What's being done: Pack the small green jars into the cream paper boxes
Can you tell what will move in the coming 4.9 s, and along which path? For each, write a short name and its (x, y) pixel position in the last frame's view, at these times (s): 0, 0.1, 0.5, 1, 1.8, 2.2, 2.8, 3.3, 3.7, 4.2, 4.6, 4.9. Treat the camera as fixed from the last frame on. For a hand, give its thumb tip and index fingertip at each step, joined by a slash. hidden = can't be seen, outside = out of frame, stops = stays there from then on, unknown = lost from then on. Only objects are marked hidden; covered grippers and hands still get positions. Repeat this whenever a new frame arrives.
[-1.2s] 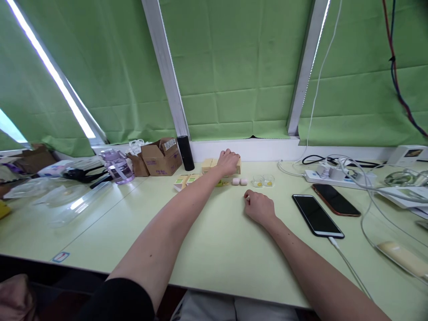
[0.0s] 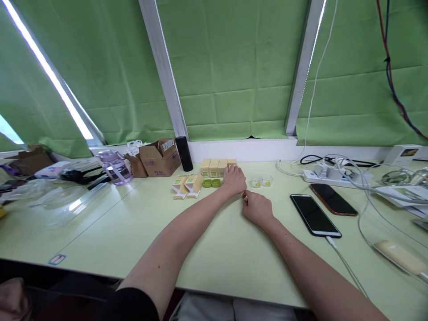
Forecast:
small green jar: (216, 183) (216, 183) (216, 183) (216, 183) (216, 183) (216, 183) (216, 184) (216, 187) (218, 189) (232, 190) (236, 190) (235, 188)
left hand: (244, 178)/(240, 173) (244, 178)/(240, 172) (243, 177)/(239, 170) (242, 178)/(239, 168) (241, 179)/(237, 167) (213, 185)/(214, 182) (212, 189)/(214, 188) (213, 190)/(214, 190) (214, 191)/(215, 193) (225, 194)/(228, 196) (229, 196)/(231, 194) (226, 193)/(229, 182)
right hand: (248, 202)/(245, 199) (247, 203)/(245, 200) (247, 203)/(244, 200) (247, 202)/(244, 200) (247, 202)/(244, 200) (247, 203)/(244, 200) (245, 201)/(244, 199) (242, 201)/(244, 196) (243, 200)/(243, 196) (240, 199)/(239, 185) (238, 195)/(238, 183) (238, 193)/(241, 180)

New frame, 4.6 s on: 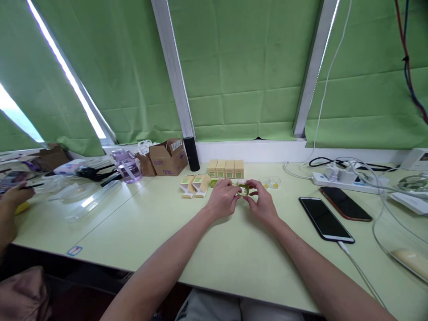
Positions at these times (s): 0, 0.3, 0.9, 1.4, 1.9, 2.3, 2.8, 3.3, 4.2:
small green jar: (244, 190) (244, 188) (243, 188) (243, 185) (242, 188) (243, 189) (244, 188) (243, 192) (224, 180)
left hand: (237, 196)/(239, 194) (234, 193)/(237, 182) (236, 191)/(240, 183) (237, 190)/(238, 182) (237, 190)/(238, 187) (237, 189)/(238, 189) (234, 190)/(237, 187) (236, 196)/(244, 183) (228, 186)/(222, 175)
right hand: (247, 196)/(246, 183) (246, 193)/(250, 180) (247, 193)/(250, 181) (247, 194)/(249, 180) (245, 196)/(247, 181) (245, 196)/(245, 182) (245, 193)/(250, 181) (243, 194)/(249, 181) (238, 197)/(232, 190)

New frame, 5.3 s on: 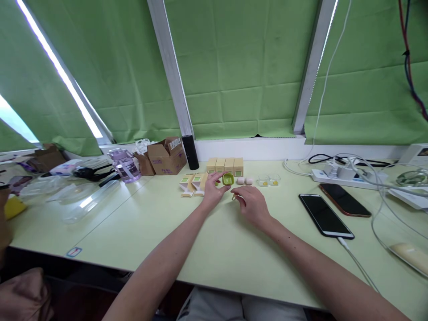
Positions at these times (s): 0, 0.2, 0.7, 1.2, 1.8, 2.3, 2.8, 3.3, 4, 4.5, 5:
small green jar: (228, 179) (229, 180) (234, 182) (234, 184) (238, 186) (241, 189) (242, 189) (242, 190) (239, 188) (245, 184) (243, 187)
small gold metal clip: (235, 197) (239, 189) (248, 183) (248, 183) (246, 186) (244, 188) hidden hidden (239, 187) (239, 183) (238, 187)
left hand: (229, 186)/(228, 173) (229, 187)/(228, 172) (233, 191)/(233, 177) (235, 191)/(235, 177) (238, 194)/(239, 180) (241, 195)/(244, 182) (242, 195)/(245, 182) (242, 196)/(246, 183) (238, 193)/(241, 180) (237, 186)/(239, 182) (240, 185)/(240, 188)
right hand: (240, 196)/(232, 195) (242, 189)/(238, 188) (251, 180)/(251, 187) (250, 183)/(251, 180) (247, 187)/(245, 184) (249, 189)/(244, 188) (250, 189)/(245, 190) (251, 189)/(245, 193) (250, 194)/(241, 181) (252, 191)/(245, 177) (250, 193)/(243, 181)

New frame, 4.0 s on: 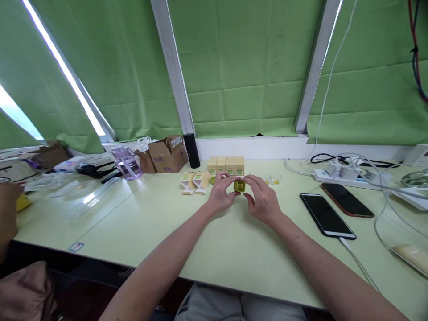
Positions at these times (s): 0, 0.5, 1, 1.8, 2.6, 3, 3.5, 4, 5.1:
left hand: (239, 191)/(242, 179) (237, 185)/(240, 180) (241, 183)/(240, 187) (240, 185)/(239, 188) (242, 184)/(239, 187) (242, 184)/(238, 186) (241, 184)/(238, 186) (236, 180)/(234, 184) (241, 190)/(242, 178)

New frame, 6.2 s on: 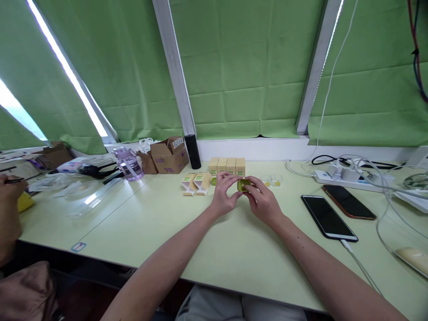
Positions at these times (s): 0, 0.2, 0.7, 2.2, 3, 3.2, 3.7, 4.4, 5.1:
small green jar: (243, 185) (243, 185) (245, 184) (242, 185) (235, 181) (235, 180) (233, 179) (236, 181) (238, 183)
small gold metal clip: hidden hidden hidden (240, 186) hidden hidden hidden hidden (232, 184)
left hand: (243, 191)/(244, 179) (243, 191)/(244, 179) (240, 190)/(242, 176) (242, 191)/(243, 180) (237, 189)/(231, 176) (237, 189)/(231, 176) (236, 186)/(229, 174) (238, 188)/(233, 175) (239, 191)/(236, 178)
right hand: (248, 192)/(241, 188) (248, 192)/(240, 188) (249, 190)/(244, 184) (256, 179)/(255, 189) (255, 183)/(251, 178) (255, 183)/(250, 181) (254, 173)/(253, 177) (252, 185)/(256, 181) (251, 184)/(252, 180)

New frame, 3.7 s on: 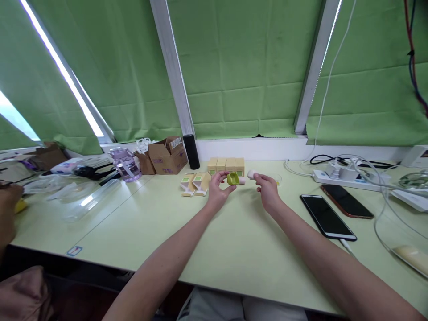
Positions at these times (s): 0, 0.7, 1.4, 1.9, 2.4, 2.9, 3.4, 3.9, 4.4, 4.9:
small green jar: (233, 179) (236, 181) (237, 183) (240, 186) (242, 188) (244, 188) (244, 188) (241, 185) stops
small gold metal clip: hidden hidden (231, 184) (234, 187) (236, 188) (238, 189) (238, 190) hidden hidden hidden
small pinkish-white insert: (251, 175) (254, 183) (251, 182) (249, 187) (249, 188) (249, 188) (248, 188) (244, 184) (245, 187) (244, 188)
left hand: (236, 186)/(228, 174) (238, 189)/(232, 175) (238, 192)/(235, 178) (241, 194)/(241, 181) (243, 195)/(242, 182) (245, 197)/(243, 182) (247, 196)/(244, 183) (240, 184)/(244, 183) (243, 185)/(247, 184) (247, 187)/(248, 180)
right hand: (254, 174)/(253, 177) (252, 185)/(255, 181) (251, 184)/(252, 180) (247, 185)/(247, 184) (248, 186)/(246, 186) (249, 185)/(246, 188) (248, 184)/(245, 188) (246, 188)/(247, 182) (249, 191)/(244, 183) (249, 191)/(244, 183)

